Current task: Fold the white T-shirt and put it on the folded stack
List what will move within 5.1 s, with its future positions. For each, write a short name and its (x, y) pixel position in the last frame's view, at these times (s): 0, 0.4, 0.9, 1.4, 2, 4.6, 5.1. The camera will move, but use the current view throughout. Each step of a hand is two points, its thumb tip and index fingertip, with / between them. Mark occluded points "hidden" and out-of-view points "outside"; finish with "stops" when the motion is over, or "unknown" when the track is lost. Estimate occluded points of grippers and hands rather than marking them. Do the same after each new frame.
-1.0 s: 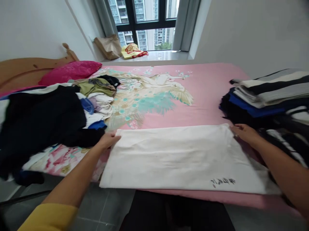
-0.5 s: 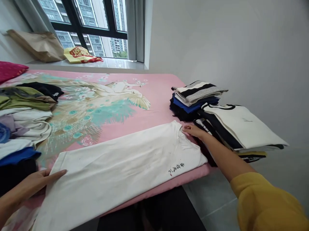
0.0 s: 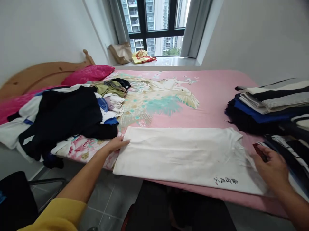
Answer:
white T-shirt: (186, 156) (181, 159) (178, 158) (184, 159) (191, 161) (189, 171) (188, 166)
left hand: (124, 135)/(124, 138) (128, 143)/(127, 141) (127, 142)/(127, 144) (133, 138)/(137, 137) (140, 147)/(140, 140) (119, 162)/(119, 157) (129, 137)/(126, 138)
right hand: (253, 153)/(256, 145) (175, 157)/(172, 148) (130, 146)/(128, 140) (138, 136)/(131, 136) (146, 135)/(149, 140) (249, 161)/(249, 164) (248, 160)/(246, 161)

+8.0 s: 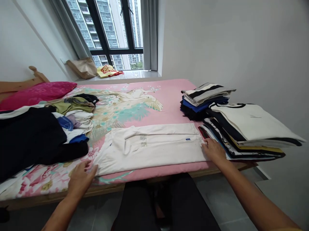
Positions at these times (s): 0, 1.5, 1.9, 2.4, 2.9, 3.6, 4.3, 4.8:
white T-shirt: (154, 148) (158, 147) (158, 146) (156, 147) (152, 141) (149, 142) (157, 145) (157, 144)
right hand: (201, 144)/(203, 142) (130, 147)/(130, 145) (133, 147)/(134, 147) (129, 144)/(132, 147) (120, 137)/(115, 134) (115, 138)/(113, 135) (134, 144)/(134, 141) (135, 141)/(132, 140)

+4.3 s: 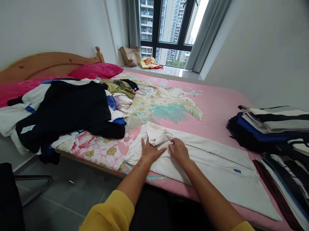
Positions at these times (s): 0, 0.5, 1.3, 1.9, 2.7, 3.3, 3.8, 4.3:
white T-shirt: (200, 158) (201, 158) (201, 160) (201, 159) (199, 160) (198, 160) (189, 154) (193, 156)
right hand: (171, 145)/(171, 142) (173, 142)/(170, 140) (173, 146)/(171, 142) (178, 150)/(179, 146) (172, 143)/(168, 137) (178, 160)/(176, 151) (273, 185)/(271, 182) (261, 172)/(265, 169)

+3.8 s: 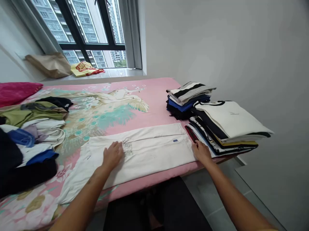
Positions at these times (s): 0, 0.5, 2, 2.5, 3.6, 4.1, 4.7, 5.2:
white T-shirt: (138, 154) (141, 154) (145, 153) (142, 156) (140, 153) (146, 155) (143, 155) (147, 152)
left hand: (123, 149)/(123, 143) (129, 149)/(129, 140) (119, 139)/(123, 137) (121, 145)/(120, 137) (160, 153)/(159, 144) (103, 199)/(106, 190) (126, 164)/(125, 157) (117, 154)/(117, 148)
right hand: (193, 143)/(194, 141) (186, 139)/(189, 135) (178, 131)/(175, 130) (146, 138)/(145, 133) (184, 140)/(186, 136) unknown

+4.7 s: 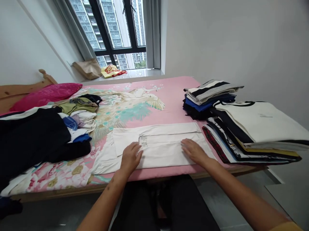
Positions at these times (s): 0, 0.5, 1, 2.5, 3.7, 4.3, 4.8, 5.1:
left hand: (141, 151)/(141, 146) (135, 142)/(134, 137) (128, 141)/(129, 140) (121, 147)/(124, 143) (116, 132)/(114, 135) (116, 137)/(117, 134) (136, 156)/(133, 146) (130, 150)/(131, 150)
right hand: (183, 147)/(181, 143) (142, 150)/(140, 143) (135, 144)/(134, 139) (201, 129)/(199, 127) (167, 141)/(165, 138) (168, 142)/(165, 138) (171, 142)/(168, 139) (171, 142)/(169, 139)

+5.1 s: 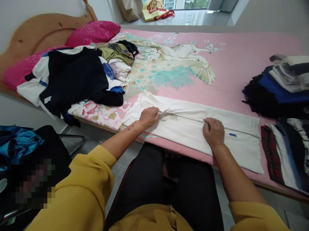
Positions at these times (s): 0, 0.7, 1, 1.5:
white T-shirt: (188, 125) (186, 123) (187, 122) (179, 119)
left hand: (158, 116)/(158, 115) (173, 111)/(173, 107) (169, 116)/(175, 107) (181, 113)/(180, 102)
right hand: (206, 125)/(204, 120) (203, 122)/(200, 117) (205, 120)/(203, 120) (239, 123)/(242, 116)

